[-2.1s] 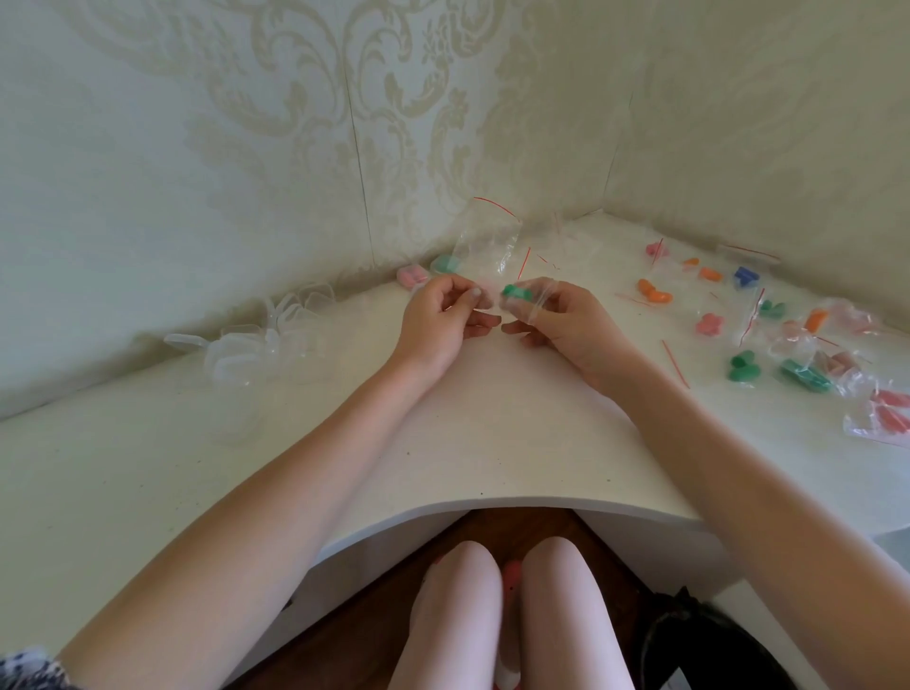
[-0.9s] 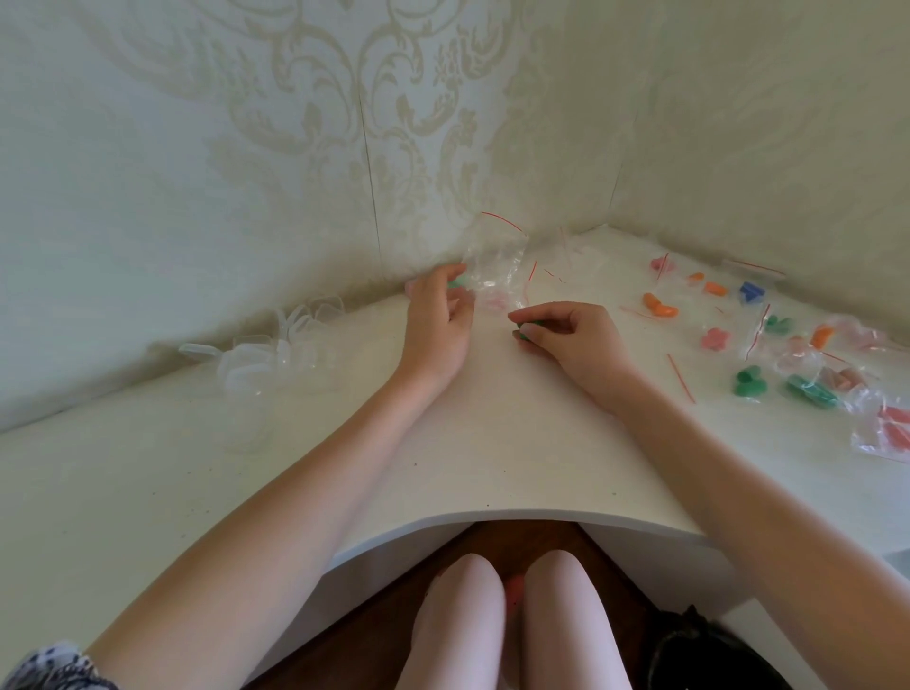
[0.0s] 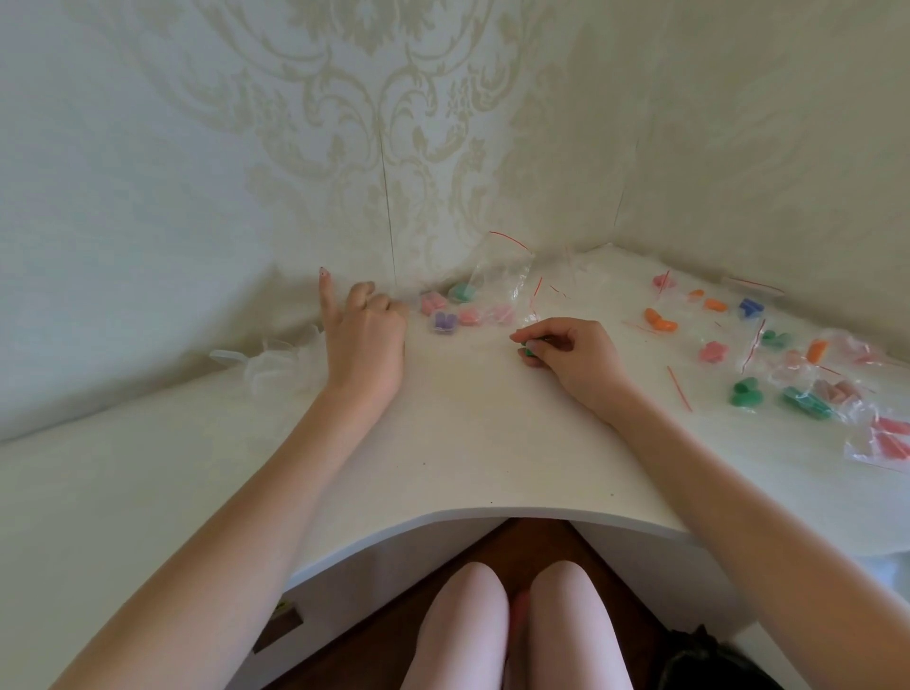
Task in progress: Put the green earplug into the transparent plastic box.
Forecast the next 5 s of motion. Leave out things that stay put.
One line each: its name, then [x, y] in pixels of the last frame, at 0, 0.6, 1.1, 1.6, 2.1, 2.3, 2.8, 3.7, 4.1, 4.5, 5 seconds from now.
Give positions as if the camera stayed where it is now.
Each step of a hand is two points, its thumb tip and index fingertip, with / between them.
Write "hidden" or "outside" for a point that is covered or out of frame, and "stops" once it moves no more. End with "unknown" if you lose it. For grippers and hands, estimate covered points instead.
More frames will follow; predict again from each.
pair of green earplugs: [525, 350] [515, 344] [502, 343] [461, 340] [462, 360] [464, 358] [473, 336] [479, 327] [474, 337] stops
small transparent plastic box: hidden [435, 320] [435, 337] [433, 316] [454, 362] [449, 355] [444, 333] [462, 338] [457, 331] [465, 337] [467, 338]
left hand: [381, 327]/[390, 324] [438, 311]/[450, 306] [455, 294]/[457, 303] [429, 298]/[443, 316] [461, 332]/[466, 323] [452, 335]/[445, 309] [450, 303]/[467, 302] [467, 325]/[481, 321] [468, 325]/[492, 322] [473, 332]/[490, 320] [461, 334]/[481, 314]
right hand: [536, 347]/[518, 341] [524, 344]/[510, 333] [507, 347]/[509, 315] [461, 354]/[463, 334] [458, 371]/[461, 354] [457, 370]/[467, 353] [472, 347]/[475, 334] [476, 332]/[479, 323] [470, 342]/[475, 335] [485, 323]/[484, 323] [499, 317]/[492, 325]

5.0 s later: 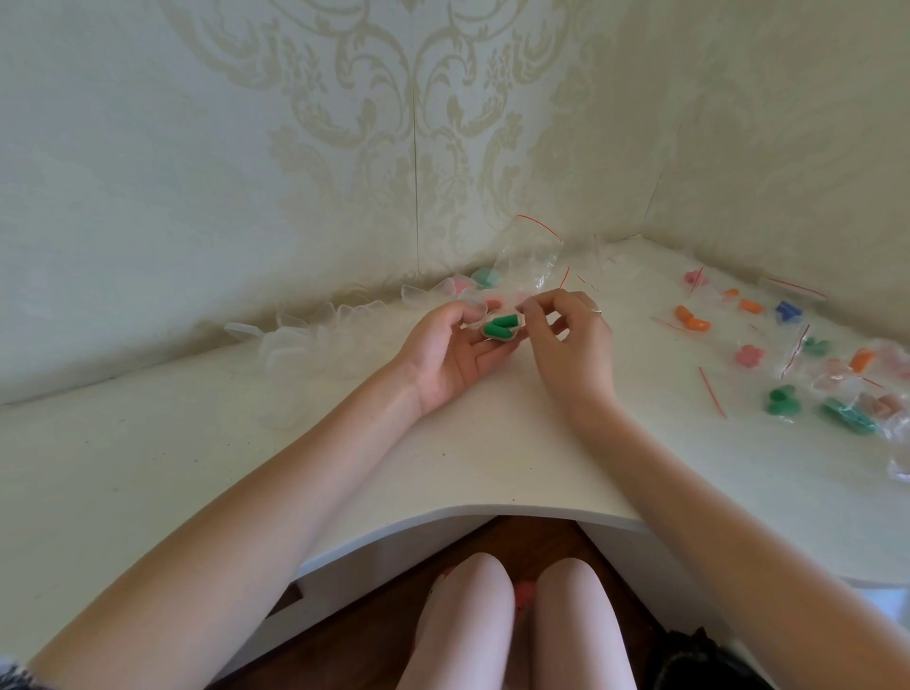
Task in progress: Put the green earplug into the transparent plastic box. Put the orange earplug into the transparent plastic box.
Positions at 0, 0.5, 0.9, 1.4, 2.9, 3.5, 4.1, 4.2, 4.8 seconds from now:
pair of green earplugs: [500, 327] [497, 329] [501, 329] [502, 330] [486, 325] [515, 306] [506, 309] stops
small transparent plastic box: [493, 326] [485, 321] [487, 320] [487, 320] [486, 325] [515, 306] [506, 309] stops
left hand: [487, 321]/[510, 301] [491, 341]/[506, 307] [494, 340]/[509, 307] [496, 339]/[509, 306] [500, 328]/[491, 307] [512, 305]/[508, 270] [447, 319]/[446, 284] [445, 320]/[431, 282] [444, 331]/[448, 318]
right hand: [528, 306]/[520, 314] [513, 322]/[515, 323] [517, 317]/[519, 318] [516, 322]/[516, 318] [574, 310]/[547, 277] [586, 294]/[576, 291] [609, 292]/[604, 277] [602, 295]/[598, 278] [699, 318]/[694, 337]

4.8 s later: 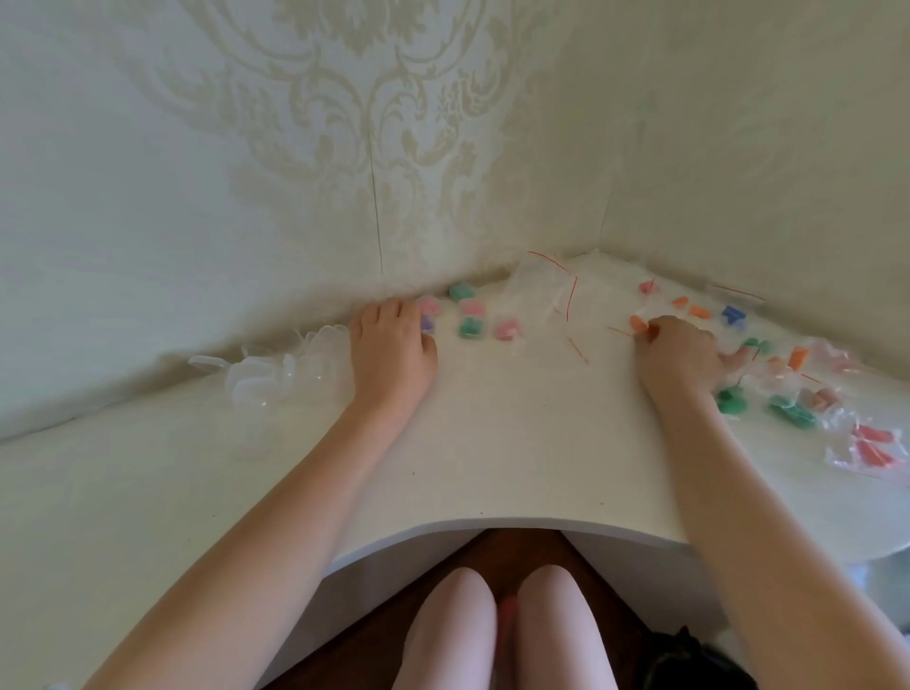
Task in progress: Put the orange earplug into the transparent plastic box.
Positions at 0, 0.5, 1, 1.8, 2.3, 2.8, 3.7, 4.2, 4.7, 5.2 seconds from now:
pair of orange earplugs: [640, 326] [552, 286] [493, 318] hidden hidden hidden [487, 310] [481, 319] [496, 330] [499, 329]
clear zip bag with red stripe: [631, 327] [552, 277] [502, 308] [502, 295] [493, 321] [499, 326] [504, 310] [502, 327] [496, 328] [483, 318]
left hand: [411, 351]/[415, 338] [506, 331]/[483, 291] [485, 323]/[475, 330] [512, 311]/[494, 330] [483, 309]/[486, 336] [473, 316]/[471, 348] [474, 314]/[471, 313] [472, 317]/[463, 315] [475, 327]/[461, 319] [436, 326]/[438, 312]
right hand: [652, 326]/[650, 344] [573, 280]/[548, 290] [531, 299]/[514, 303] [503, 320]/[511, 326] [497, 318]/[506, 342] [521, 320]/[511, 315] [509, 311]/[482, 309] [479, 332]/[474, 305] [484, 335]/[491, 329] [495, 334]/[493, 336]

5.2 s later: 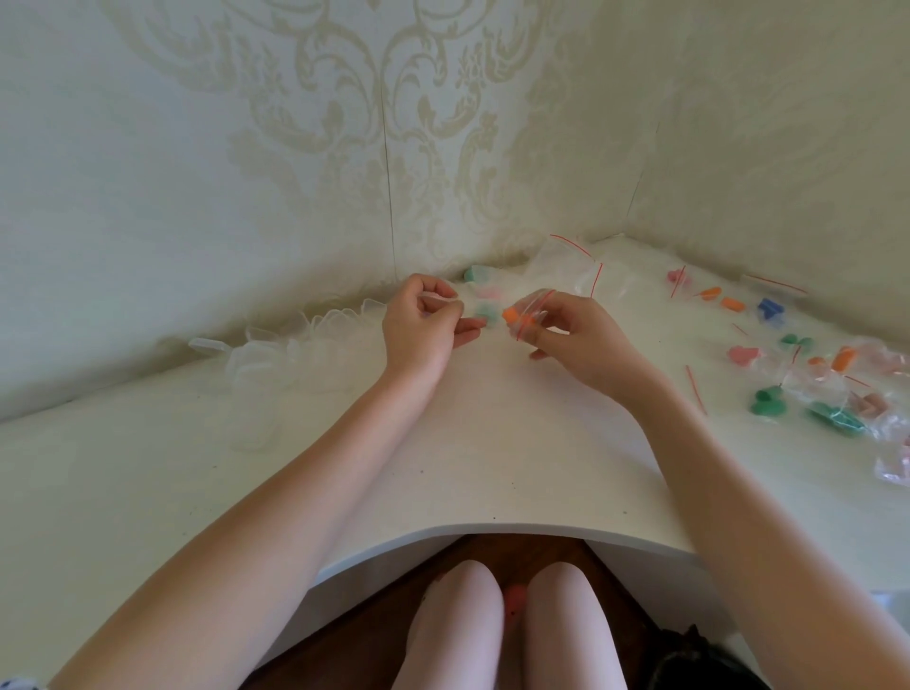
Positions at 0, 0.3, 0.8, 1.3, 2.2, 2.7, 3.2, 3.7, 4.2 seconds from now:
pair of orange earplugs: [518, 319] [530, 303] [552, 305] [559, 297] [495, 327] [512, 291] [494, 321] [489, 322] [509, 315]
clear zip bag with red stripe: [500, 306] [472, 298] hidden hidden hidden hidden hidden hidden hidden
small transparent plastic box: hidden hidden hidden hidden [479, 281] [470, 300] [478, 311] [480, 305] [495, 300]
left hand: [449, 313]/[452, 299] [424, 300]/[428, 292] [394, 290]/[403, 289] [391, 289]/[394, 293] [467, 269]/[457, 242] [470, 297]/[485, 300] [473, 300]/[480, 307] [483, 298]/[482, 301] [496, 311]/[497, 300]
right hand: [513, 324]/[510, 326] [525, 317]/[523, 307] [550, 313]/[547, 305] [560, 298]/[557, 293] [505, 324]/[490, 324] [510, 296]/[507, 287] [485, 324]/[500, 321] [486, 326]/[490, 319] [498, 323]/[512, 320]

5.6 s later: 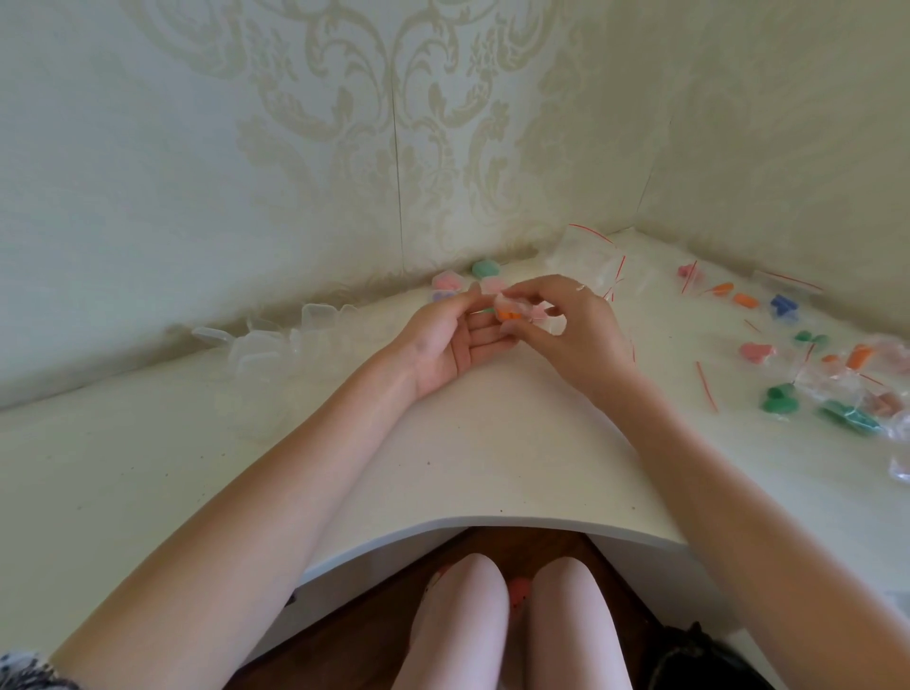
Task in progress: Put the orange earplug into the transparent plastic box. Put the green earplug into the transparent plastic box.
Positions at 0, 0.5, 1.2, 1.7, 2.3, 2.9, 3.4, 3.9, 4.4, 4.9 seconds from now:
pair of orange earplugs: [509, 313] [516, 302] [484, 326] [482, 326] [480, 327] [480, 327] [480, 327] [480, 327] hidden hidden
small transparent plastic box: [515, 309] [516, 301] [484, 326] [482, 326] [480, 327] [480, 327] [480, 327] [480, 327] hidden hidden
pair of green earplugs: [779, 400] [779, 400] [779, 400] [779, 400] [794, 390] [704, 377] [659, 349] [629, 348] [529, 307] hidden
clear zip bag with red stripe: [748, 396] [748, 396] [748, 396] [748, 396] [771, 389] [693, 369] [654, 344] [628, 337] [535, 296] [517, 302]
pile of bagged colorful earplugs: [866, 398] [866, 398] [866, 398] [866, 398] [866, 398] [848, 388] [781, 327] [748, 318] [705, 307] [705, 307]
left hand: [486, 288]/[516, 302] [506, 302]/[504, 289] [466, 306]/[465, 295] [478, 313]/[476, 312] [712, 388]/[712, 376] [656, 340]/[660, 337] [614, 324]/[625, 319] [604, 309]/[590, 308] [508, 282]/[481, 272] [510, 293]/[528, 297]
right hand: [505, 317]/[505, 291] [550, 274]/[555, 271] [569, 285]/[570, 263] [645, 300]/[636, 268] [787, 389]/[772, 358] [819, 398]/[888, 367] [699, 313]/[761, 278] [657, 264]/[657, 256] [562, 268]/[554, 267] [528, 300]/[523, 293]

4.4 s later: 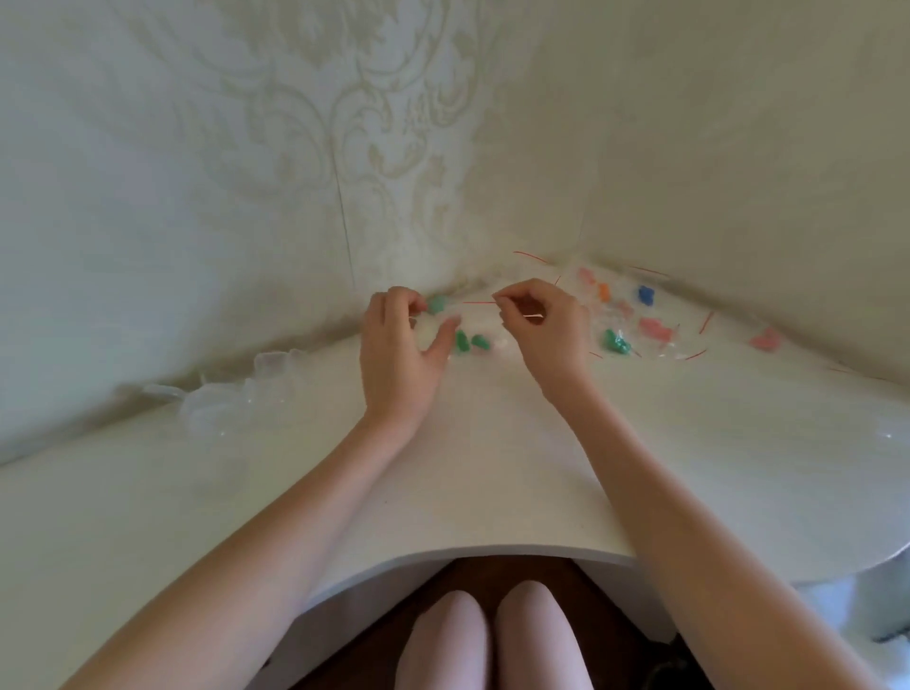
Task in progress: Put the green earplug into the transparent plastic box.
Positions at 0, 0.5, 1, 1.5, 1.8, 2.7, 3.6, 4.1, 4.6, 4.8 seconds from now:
pair of green earplugs: [472, 341] hidden hidden hidden [448, 313] [474, 321] [483, 334] [480, 333] [486, 320] [484, 318]
clear zip bag with red stripe: [478, 330] [465, 337] [471, 340] [490, 330] [472, 320] [486, 326] [471, 321] [470, 322] [484, 311] [485, 309]
left hand: [453, 319]/[427, 311] [458, 327]/[476, 330] [458, 333]/[475, 345] [467, 338]/[455, 362] [465, 333]/[456, 358] [460, 324]/[461, 321] [434, 320]/[434, 322] [431, 323]/[436, 325] [446, 327]/[469, 323] [445, 332]/[467, 326]
right hand: [503, 302]/[495, 301] [475, 333]/[470, 327] [478, 336]/[475, 338] [512, 306]/[515, 316] [513, 336]/[479, 327] [492, 341]/[469, 308] [480, 342]/[475, 335] [474, 336]/[485, 330] [484, 327]/[475, 302] [484, 331]/[481, 293]

